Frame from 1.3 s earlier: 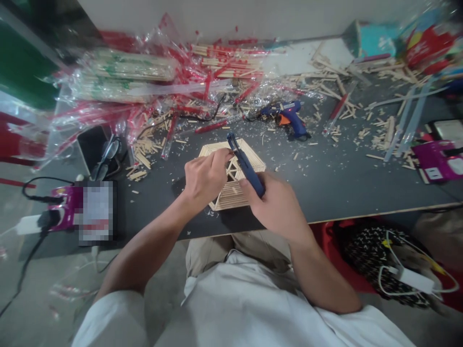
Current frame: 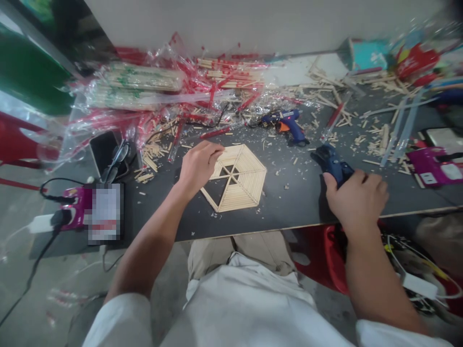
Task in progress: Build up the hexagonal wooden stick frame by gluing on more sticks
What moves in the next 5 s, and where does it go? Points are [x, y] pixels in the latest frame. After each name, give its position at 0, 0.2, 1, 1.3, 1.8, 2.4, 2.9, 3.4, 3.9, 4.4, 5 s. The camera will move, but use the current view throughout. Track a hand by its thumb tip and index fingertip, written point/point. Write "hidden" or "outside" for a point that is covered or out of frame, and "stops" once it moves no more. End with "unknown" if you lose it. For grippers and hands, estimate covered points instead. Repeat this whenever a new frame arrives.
short wooden stick piece: [222, 151] [225, 162] [227, 163] [227, 163] [229, 163] [228, 162] [230, 161] [231, 154] [232, 158] [232, 165] [233, 160]
left hand: [218, 152]/[223, 153] [224, 161]/[226, 164] [224, 163]/[221, 165] [223, 161]/[220, 162] [224, 162]/[221, 164] [225, 162]/[221, 164] [229, 163]/[228, 163] [226, 154]/[227, 155] [229, 161]/[229, 162] [224, 164]/[229, 172] [223, 160]/[224, 166]
right hand: [322, 173]/[343, 171] [323, 174]/[342, 165] [233, 164]/[230, 169] [233, 166]/[230, 169] [234, 164]/[232, 168] [233, 165]/[234, 169] [234, 160]/[236, 163] [233, 158]/[235, 152] [234, 159]/[235, 161] [237, 162]/[233, 167] [232, 159]/[235, 164]

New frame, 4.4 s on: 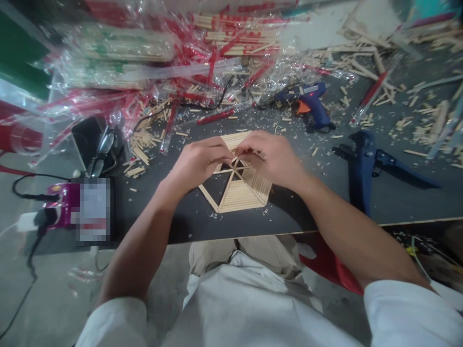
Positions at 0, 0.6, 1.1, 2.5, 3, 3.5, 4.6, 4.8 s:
short wooden stick piece: [235, 157] [236, 152] [236, 151] [234, 142] hidden hidden hidden hidden
left hand: [225, 157]/[231, 166] [224, 151]/[226, 159] [221, 157]/[228, 158] [226, 146]/[228, 146] [223, 144]/[223, 144] [223, 145]/[224, 147] [217, 141]/[224, 131] [219, 145]/[225, 142]
right hand: [242, 153]/[236, 160] [235, 151]/[239, 156] [234, 152]/[239, 155] [247, 142]/[235, 143] unknown

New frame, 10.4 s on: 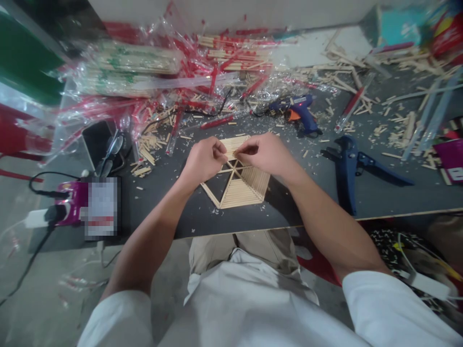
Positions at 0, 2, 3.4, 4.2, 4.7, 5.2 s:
blue cutter pliers: [353, 166] hidden [252, 170] stops
short wooden stick piece: [231, 154] hidden [240, 152] stops
left hand: [223, 160]/[223, 155] [232, 146]/[238, 146] [237, 153]/[238, 159] [231, 152]/[235, 167] [235, 152]/[238, 168] [238, 151]/[238, 169]

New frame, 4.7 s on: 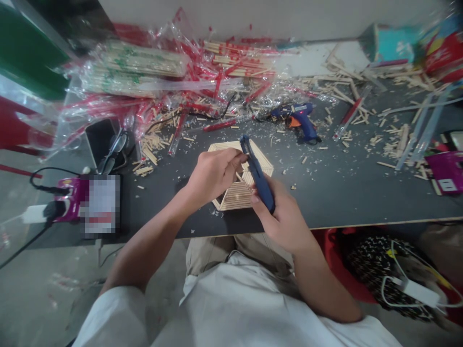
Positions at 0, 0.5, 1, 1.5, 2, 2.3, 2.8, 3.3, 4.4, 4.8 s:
blue cutter pliers: [258, 174] [257, 174] [257, 173] [254, 164] [264, 162] [303, 156] [338, 157] [343, 159] stops
short wooden stick piece: [245, 156] [245, 156] [245, 155] [246, 155] [250, 159] [251, 159] [242, 149] [238, 148] [242, 152] [243, 150]
left hand: [238, 155]/[240, 171] [241, 155]/[239, 172] [242, 154]/[238, 174] [243, 155]/[239, 176] [246, 156]/[243, 175] [250, 157]/[248, 167] [237, 150]/[244, 154] [225, 150]/[238, 153] [232, 154]/[238, 158] [234, 154]/[240, 156]
right hand: [251, 196]/[251, 181] [251, 195]/[250, 181] [251, 192]/[249, 184] [260, 187]/[255, 194] [264, 183]/[263, 191] [300, 170]/[300, 178] [326, 163]/[352, 165] [242, 157]/[245, 153] [239, 157]/[256, 152] [241, 155]/[258, 153]

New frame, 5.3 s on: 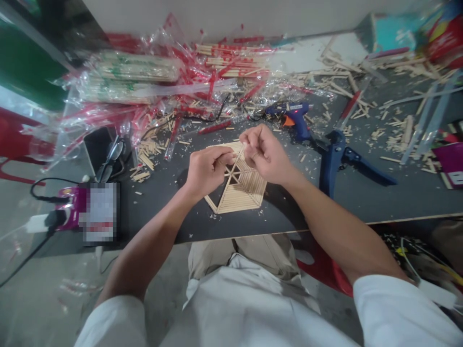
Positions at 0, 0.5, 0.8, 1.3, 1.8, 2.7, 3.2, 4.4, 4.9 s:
blue glue gun with orange trigger: [296, 117] [296, 117] [296, 117] [296, 117] [296, 117] [296, 117] [296, 117] [295, 114] [303, 104]
left hand: [229, 153]/[234, 159] [231, 153]/[235, 161] [229, 153]/[234, 160] [226, 157]/[233, 161] [230, 157]/[234, 162] [228, 158]/[237, 159] [219, 146]/[223, 148] [218, 148]/[223, 148] [208, 138]/[211, 138]
right hand: [245, 146]/[253, 149] [239, 149]/[240, 151] [236, 151]/[239, 153] [236, 159]/[241, 158] [242, 150]/[247, 162] [240, 160]/[243, 164] [253, 138]/[254, 142] [282, 131]/[299, 118] [293, 123]/[305, 111]

